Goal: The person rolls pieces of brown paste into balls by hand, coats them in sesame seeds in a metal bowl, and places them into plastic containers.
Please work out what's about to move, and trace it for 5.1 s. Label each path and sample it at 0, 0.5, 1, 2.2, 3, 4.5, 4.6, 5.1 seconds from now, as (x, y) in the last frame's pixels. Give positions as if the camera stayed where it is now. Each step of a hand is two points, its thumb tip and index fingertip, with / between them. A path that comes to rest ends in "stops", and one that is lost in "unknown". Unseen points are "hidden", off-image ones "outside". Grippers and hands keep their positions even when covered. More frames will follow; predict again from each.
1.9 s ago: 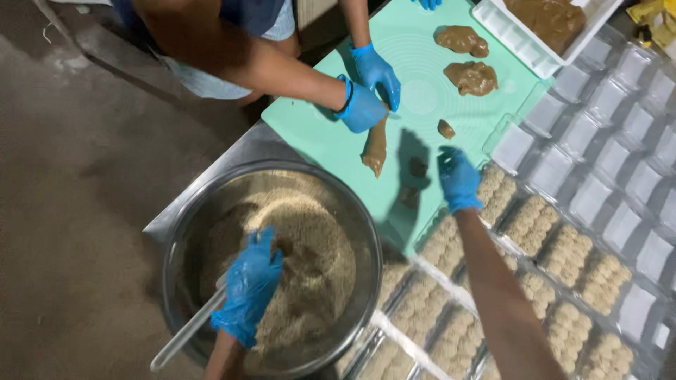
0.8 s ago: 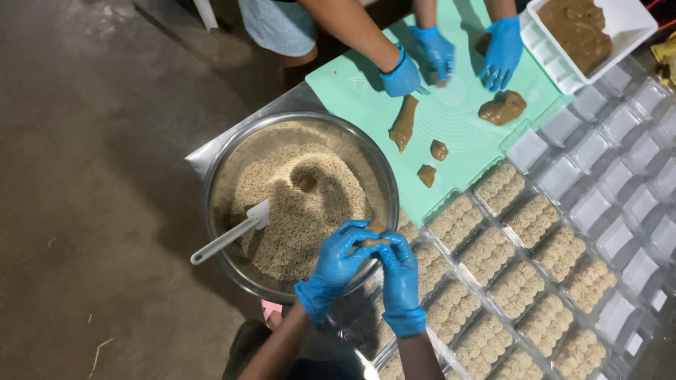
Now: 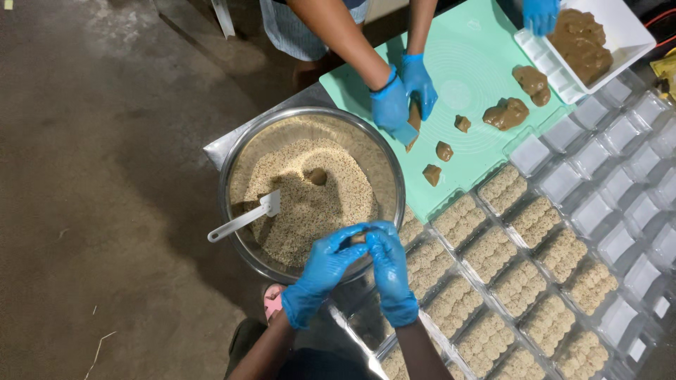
brown paste piece: (359, 239) (369, 233) (361, 233) (351, 235) hidden hidden (328, 232) (277, 167)
left hand: (365, 250)/(365, 227) (354, 234)/(356, 229) (365, 246)/(361, 229) (338, 233)/(337, 222) (363, 262)/(372, 263) (362, 261)/(375, 256) (321, 221)/(335, 221) (344, 239)/(355, 234)
right hand: (372, 239)/(366, 237) (380, 232)/(375, 232) (368, 239)/(364, 233) (361, 238)/(361, 230) (341, 274)/(328, 239) (397, 223)/(388, 203) (425, 195)/(414, 186) (432, 181)/(438, 176)

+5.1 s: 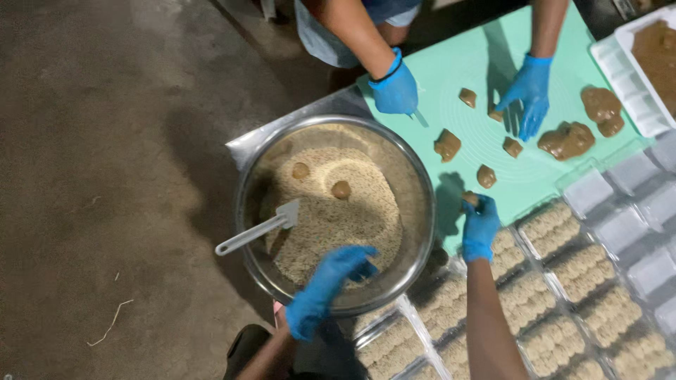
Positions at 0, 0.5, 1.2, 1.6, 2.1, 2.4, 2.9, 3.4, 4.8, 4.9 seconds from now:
brown paste piece: (470, 198) (390, 267) (353, 270) (276, 251) (241, 271) (234, 268) (298, 256) (338, 263) (331, 276) (333, 275)
left hand: (366, 255)/(377, 251) (386, 258)/(389, 246) (368, 266)/(369, 254) (289, 249)/(294, 238) (276, 277)/(287, 255) (283, 273)/(286, 246) (316, 255)/(311, 230) (348, 261)/(348, 247) (334, 251)/(340, 237) (338, 258)/(346, 239)
right hand: (465, 203)/(472, 198) (396, 268)/(400, 245) (381, 269)/(376, 260) (393, 203)/(389, 194) (313, 163)/(313, 162) (317, 181)/(312, 175) (333, 253)/(336, 237) (360, 259)/(360, 241) (350, 268)/(349, 257) (350, 267)/(349, 254)

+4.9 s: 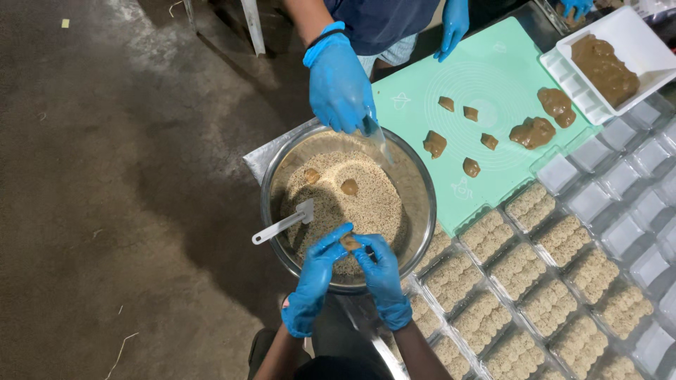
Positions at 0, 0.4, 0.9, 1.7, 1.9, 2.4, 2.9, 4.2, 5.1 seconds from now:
brown paste piece: (350, 242) (339, 239) (333, 253) (351, 268) hidden hidden hidden (330, 262) hidden
left hand: (344, 245)/(348, 228) (340, 235)/(341, 225) (332, 238)/(347, 228) (344, 248)/(346, 232) (348, 248)/(354, 227) (313, 268)/(325, 262) (327, 272)/(337, 276) (325, 265)/(329, 250) (336, 257)/(340, 249)
right hand: (355, 252)/(353, 241) (354, 243)/(352, 231) (343, 252)/(341, 250) (368, 247)/(348, 230) (359, 248)/(341, 230) (317, 260)/(314, 224) (322, 235)/(301, 231) (313, 272)/(321, 241) (337, 245)/(329, 230)

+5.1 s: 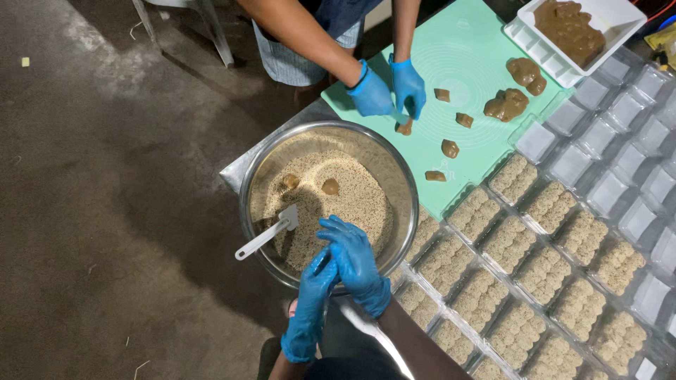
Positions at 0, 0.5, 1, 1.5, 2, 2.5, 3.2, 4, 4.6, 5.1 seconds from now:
brown paste piece: hidden hidden hidden hidden (328, 275) (317, 267) (308, 256) stops
left hand: (335, 261)/(339, 252) (323, 266)/(326, 254) (337, 265)/(342, 254) (356, 263)/(362, 253) (321, 267)/(330, 266) (311, 265)/(315, 255) (293, 250)/(315, 250) stops
right hand: (332, 250)/(323, 237) (315, 278)/(321, 251) (336, 256)/(328, 244) (351, 246)/(338, 227) (334, 264)/(331, 250) (335, 263)/(332, 257) (334, 258)/(332, 243) (335, 259)/(355, 225) (366, 256)/(373, 237) (373, 252)/(382, 232)

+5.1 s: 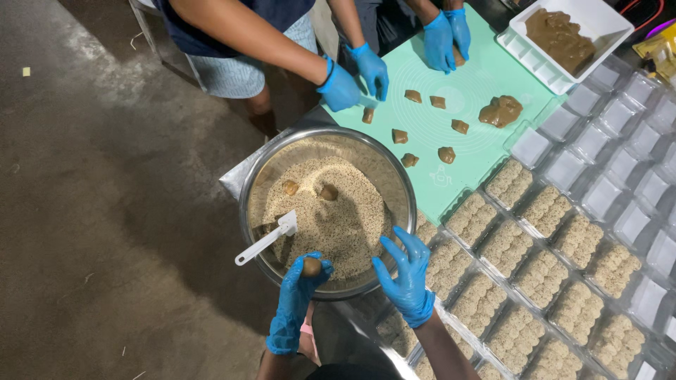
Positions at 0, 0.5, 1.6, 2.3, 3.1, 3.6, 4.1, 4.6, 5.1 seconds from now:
brown paste piece: (311, 267) (314, 267) hidden (301, 292) (313, 254) (322, 230) stops
brown paste piece: (410, 160) (410, 160) (410, 160) (410, 160) (410, 160) (414, 164) (377, 217) (378, 230) (381, 230)
left hand: (300, 261)/(317, 256) (301, 261)/(318, 256) (286, 284)/(296, 283) (288, 296)/(301, 282) (349, 246)/(355, 244) (346, 242)/(348, 239) (376, 220)/(376, 211) (370, 234)/(379, 216) (372, 221)/(376, 215)
right hand: (375, 260)/(384, 239) (359, 258)/(356, 242) (439, 134)/(449, 105) (377, 117)/(373, 96) (375, 204)/(374, 190) (409, 168)/(415, 159) (384, 226)/(380, 216) (376, 237)/(376, 232) (386, 237)/(382, 228)

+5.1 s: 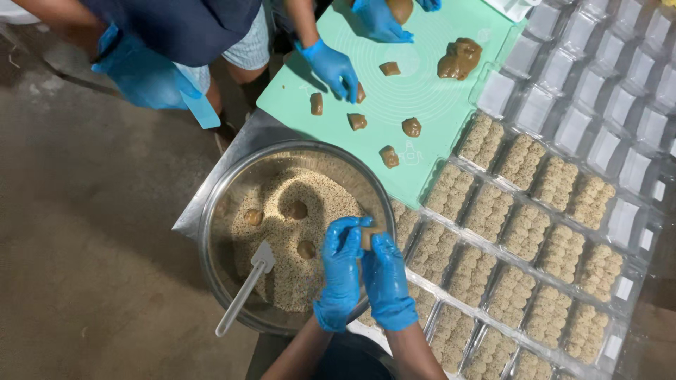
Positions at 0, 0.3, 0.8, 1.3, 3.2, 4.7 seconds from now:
brown paste piece: (370, 236) (366, 244) (359, 256) hidden hidden (359, 189)
brown paste piece: (390, 156) (390, 156) (390, 156) (390, 156) hidden (382, 238)
left hand: (358, 230)/(360, 220) (368, 236)/(380, 221) (357, 243)/(370, 233) (383, 268)/(371, 280) (311, 253)/(312, 239) (379, 219)/(391, 228)
right hand: (377, 239)/(370, 230) (370, 243)/(367, 233) (366, 255)/(365, 253) (382, 249)/(348, 229) (299, 207)/(298, 205) (388, 231)/(382, 212)

